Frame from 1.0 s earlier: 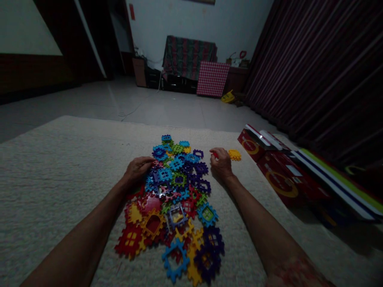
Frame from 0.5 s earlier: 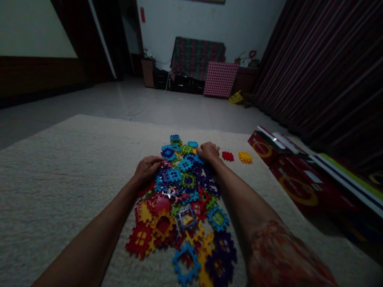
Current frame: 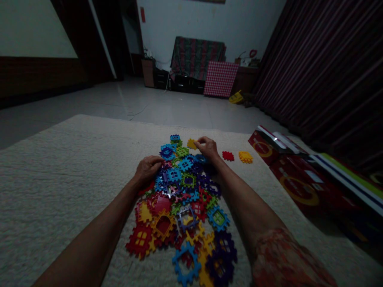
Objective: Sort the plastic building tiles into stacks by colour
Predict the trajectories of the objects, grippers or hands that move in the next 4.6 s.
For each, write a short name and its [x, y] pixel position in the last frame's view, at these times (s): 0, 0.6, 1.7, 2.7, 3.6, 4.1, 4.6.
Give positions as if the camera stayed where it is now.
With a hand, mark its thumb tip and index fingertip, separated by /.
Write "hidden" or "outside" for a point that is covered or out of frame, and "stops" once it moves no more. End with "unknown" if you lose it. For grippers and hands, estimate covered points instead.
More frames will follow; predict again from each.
yellow solid tile: [192, 144] [222, 163] [241, 157] [246, 155] stops
right hand: [196, 142]/[197, 143] [227, 163]/[228, 164] [242, 163]/[240, 157] [249, 158]/[249, 150] [240, 156]/[245, 147] [179, 157]/[177, 150] [183, 150]/[181, 150]

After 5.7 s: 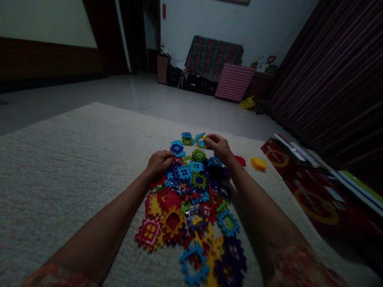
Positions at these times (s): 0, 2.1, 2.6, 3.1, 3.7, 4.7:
yellow building tile: [202, 141] [260, 162] stops
right hand: [204, 140]/[206, 139] [264, 164]/[266, 157] [265, 166]/[264, 158] [267, 167]/[266, 158] [227, 176]/[220, 172] [221, 187]/[214, 183]

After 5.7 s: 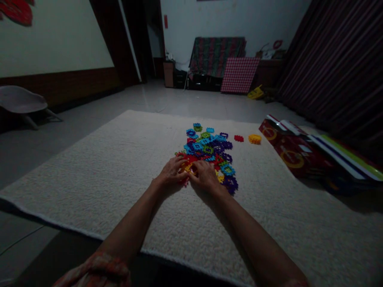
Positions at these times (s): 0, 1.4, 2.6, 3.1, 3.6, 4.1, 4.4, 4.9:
yellow arch tile: [190, 168] [195, 162] [240, 152] stops
yellow solid tile: hidden hidden hidden hidden hidden [187, 178] [189, 174] [189, 166]
red window tile: hidden [188, 175] hidden hidden [191, 175] [190, 170] [191, 167] [197, 165]
left hand: [185, 174]/[188, 162] [189, 160]/[189, 155] [200, 170]/[201, 162] [194, 158]/[194, 159] [185, 173]/[185, 172] [187, 171]/[191, 168] [189, 167]/[194, 164] [191, 157]/[190, 160]
right hand: [191, 173]/[192, 168] [193, 165]/[194, 157] [243, 152]/[245, 149] [235, 152]/[232, 150] [195, 176]/[192, 168] [194, 177]/[191, 168] [194, 177]/[192, 167] [192, 173]/[190, 167]

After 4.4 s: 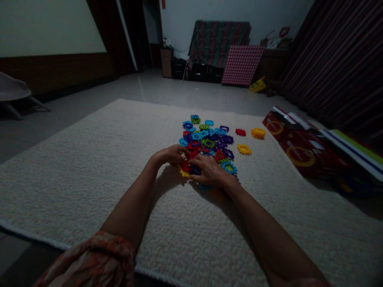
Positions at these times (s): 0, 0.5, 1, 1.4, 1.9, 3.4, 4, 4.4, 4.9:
yellow solid tile: [184, 171] [184, 163] [195, 150] [194, 150] [192, 146] [198, 153] [198, 155] [200, 154] [205, 157]
yellow open-centred tile: hidden hidden hidden [209, 171] [211, 168] [211, 169] [208, 168] [205, 154] [208, 160]
red window tile: [186, 164] [193, 161] [200, 158] [205, 156] [206, 156] hidden hidden hidden hidden
left hand: [184, 164]/[190, 160] [186, 152]/[185, 156] [194, 147]/[193, 141] [191, 146]/[193, 144] [189, 144]/[191, 143] [195, 148]/[198, 145] [196, 149]/[199, 147] [200, 147]/[202, 148] [208, 152]/[208, 148]
right hand: [189, 176]/[187, 164] [187, 171]/[185, 164] [200, 152]/[196, 147] [214, 159]/[211, 159] [208, 169]/[212, 166] [214, 175]/[214, 167] [212, 175]/[210, 168] [208, 161]/[206, 151] [205, 163]/[204, 156]

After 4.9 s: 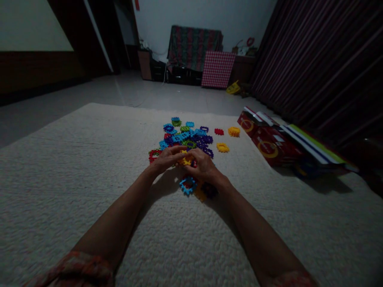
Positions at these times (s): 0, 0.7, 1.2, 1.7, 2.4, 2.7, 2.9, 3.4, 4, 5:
yellow open-centred tile: [187, 161] [223, 146] stops
yellow window tile: hidden [202, 181] [202, 181] [202, 181] [202, 181] [195, 174] [196, 173] [195, 171] [199, 162] [229, 144]
yellow solid tile: [200, 194] [200, 194] [200, 194] [200, 194] [200, 194] [197, 188] [196, 188] [196, 184] [207, 163] [234, 143]
purple window tile: hidden [210, 189] [210, 189] [208, 189] [200, 196] [200, 196] [200, 196] [198, 196] [197, 179] [197, 179]
purple window tile: hidden [214, 180] [214, 180] [213, 178] hidden hidden hidden hidden [218, 188] [218, 188]
light blue frame tile: [189, 185] [189, 185] [189, 185] [187, 183] [184, 180] [183, 179] stops
left hand: [187, 154]/[188, 149] [182, 152]/[184, 152] [191, 168]/[192, 166] [202, 177]/[198, 178] [190, 172]/[189, 177] [187, 166]/[185, 171] [186, 166]/[185, 170] [188, 164]/[186, 168] [196, 159]/[190, 161] [208, 146]/[207, 148]
right hand: [185, 165]/[184, 157] [223, 151]/[224, 144] [219, 161]/[216, 155] [206, 177]/[205, 169] [209, 179]/[203, 172] [205, 181]/[200, 176] [200, 183]/[196, 180] [201, 179]/[198, 180] [212, 163]/[214, 160] [237, 143]/[238, 143]

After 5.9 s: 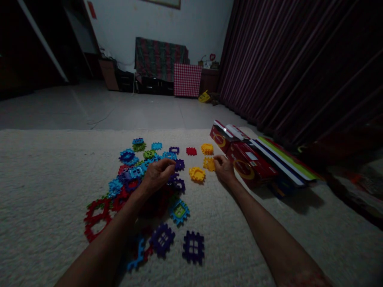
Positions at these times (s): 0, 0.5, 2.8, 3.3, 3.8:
yellow solid tile: [210, 163] [211, 160] hidden [209, 147] [207, 147]

